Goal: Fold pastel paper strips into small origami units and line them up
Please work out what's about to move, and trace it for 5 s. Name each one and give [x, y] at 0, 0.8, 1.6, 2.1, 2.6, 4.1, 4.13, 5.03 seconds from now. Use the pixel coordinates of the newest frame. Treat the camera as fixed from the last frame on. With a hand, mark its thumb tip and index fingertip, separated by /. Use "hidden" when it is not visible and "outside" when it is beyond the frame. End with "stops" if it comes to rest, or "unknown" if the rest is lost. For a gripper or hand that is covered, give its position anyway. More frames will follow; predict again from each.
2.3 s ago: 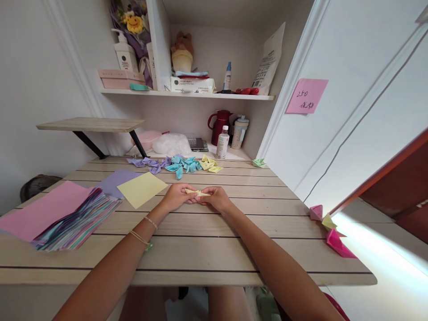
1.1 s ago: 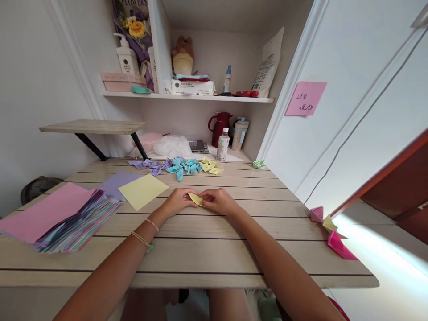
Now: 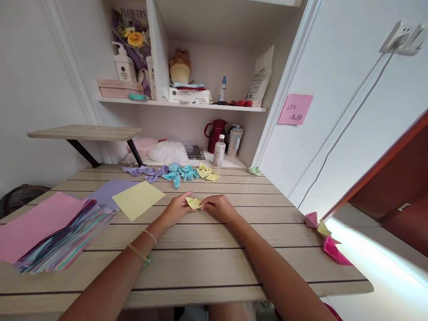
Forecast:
yellow origami boat: [194, 203] [213, 177] [212, 177] [212, 177] hidden hidden hidden hidden
yellow origami boat: [324, 230] [324, 230] [313, 231] [281, 204] [210, 170] hidden hidden hidden
pink origami paper: [37, 223] [37, 223] [37, 223] [37, 223] [24, 229] [42, 183] [72, 181] [202, 211]
left hand: [196, 211]/[194, 192] [191, 204]/[179, 183] [193, 205]/[186, 185] [135, 180]/[124, 169] [87, 223]/[79, 222] [87, 209]/[93, 192] [87, 209]/[93, 192] [188, 220]/[179, 193]
right hand: [203, 207]/[200, 209] [211, 183]/[211, 173] [305, 222]/[309, 208] [281, 199]/[280, 190] [211, 175]/[211, 170] [203, 205]/[210, 185] [202, 206]/[210, 184] [210, 213]/[206, 207]

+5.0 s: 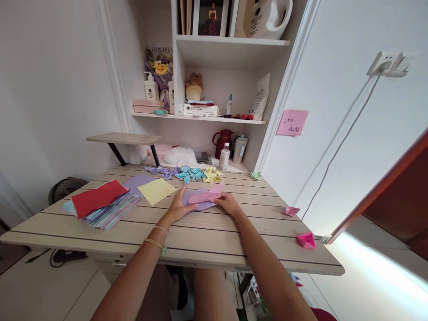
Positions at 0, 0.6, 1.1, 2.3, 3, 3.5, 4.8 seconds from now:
pink origami paper: [206, 194] [212, 187] [208, 188] [200, 189] [197, 191] [191, 190] [193, 190]
lavender paper sheet: [198, 202] [190, 196] [135, 174] [143, 182] stops
left hand: [196, 206]/[190, 186] [178, 193]/[181, 191] [155, 183]/[149, 179] [194, 195]/[193, 197] [192, 193]/[189, 189] [196, 199]/[194, 199] [196, 197]/[192, 195]
right hand: [213, 202]/[210, 199] [217, 195]/[216, 193] [214, 198]/[213, 196] [213, 197]/[211, 199] [210, 194]/[206, 188] [204, 200]/[202, 199] unknown

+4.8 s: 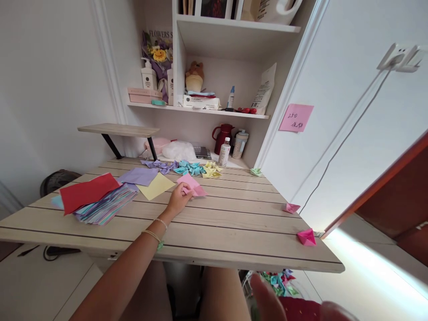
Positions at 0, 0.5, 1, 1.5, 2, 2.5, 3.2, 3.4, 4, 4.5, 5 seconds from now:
pink origami paper: [192, 185] [194, 188] [195, 189] [199, 196] [202, 192] [204, 194] [202, 199] [203, 198] [203, 189] [204, 198] [202, 201]
left hand: [195, 193]/[191, 191] [197, 199]/[194, 189] [194, 195]/[189, 186] [197, 198]/[197, 197] [199, 190]/[196, 192] [200, 192]/[198, 191] [201, 193]/[199, 186] [200, 192]/[198, 193] [198, 189]/[197, 193] [199, 188]/[200, 196] [201, 192]/[201, 191]

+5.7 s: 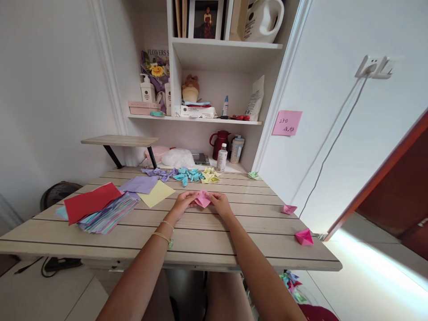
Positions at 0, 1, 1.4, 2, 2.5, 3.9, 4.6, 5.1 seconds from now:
right hand: [207, 195]/[204, 197] [206, 200]/[205, 192] [205, 198]/[203, 195] [203, 201]/[202, 200] [208, 200]/[204, 194] [203, 202]/[202, 195] [204, 199]/[200, 199] [210, 197]/[208, 195]

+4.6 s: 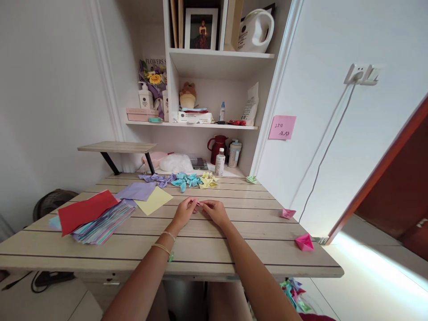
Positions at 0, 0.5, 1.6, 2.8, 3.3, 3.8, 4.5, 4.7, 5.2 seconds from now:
left hand: [198, 202]/[200, 202] [201, 206]/[201, 202] [197, 203]/[198, 205] [199, 204]/[198, 205] [196, 199]/[196, 196] [201, 205]/[200, 202] [195, 199]/[195, 194] [198, 201]/[198, 199] [198, 202]/[198, 200]
right hand: [202, 206]/[198, 205] [208, 203]/[207, 201] [203, 208]/[201, 209] [200, 209]/[200, 210] [203, 203]/[205, 206] [203, 203]/[203, 205] [200, 206]/[198, 205] [198, 209]/[197, 206] [197, 212]/[200, 211]

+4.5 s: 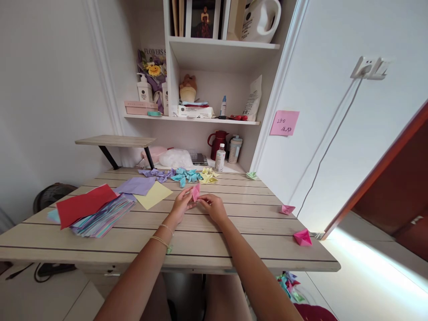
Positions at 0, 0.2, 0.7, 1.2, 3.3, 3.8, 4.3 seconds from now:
pink origami paper: [195, 193] [200, 196] [198, 198] [228, 183] [220, 176] stops
lavender paper sheet: [135, 185] [135, 185] [135, 185] [135, 185] [142, 179] [201, 194] [201, 188]
left hand: [194, 194]/[194, 189] [197, 196]/[198, 194] [197, 197]/[197, 195] [199, 197]/[199, 198] [163, 188]/[153, 182] [194, 199]/[192, 186] unknown
right hand: [199, 201]/[197, 200] [197, 204]/[196, 201] [196, 207]/[199, 206] [229, 188]/[231, 189] unknown

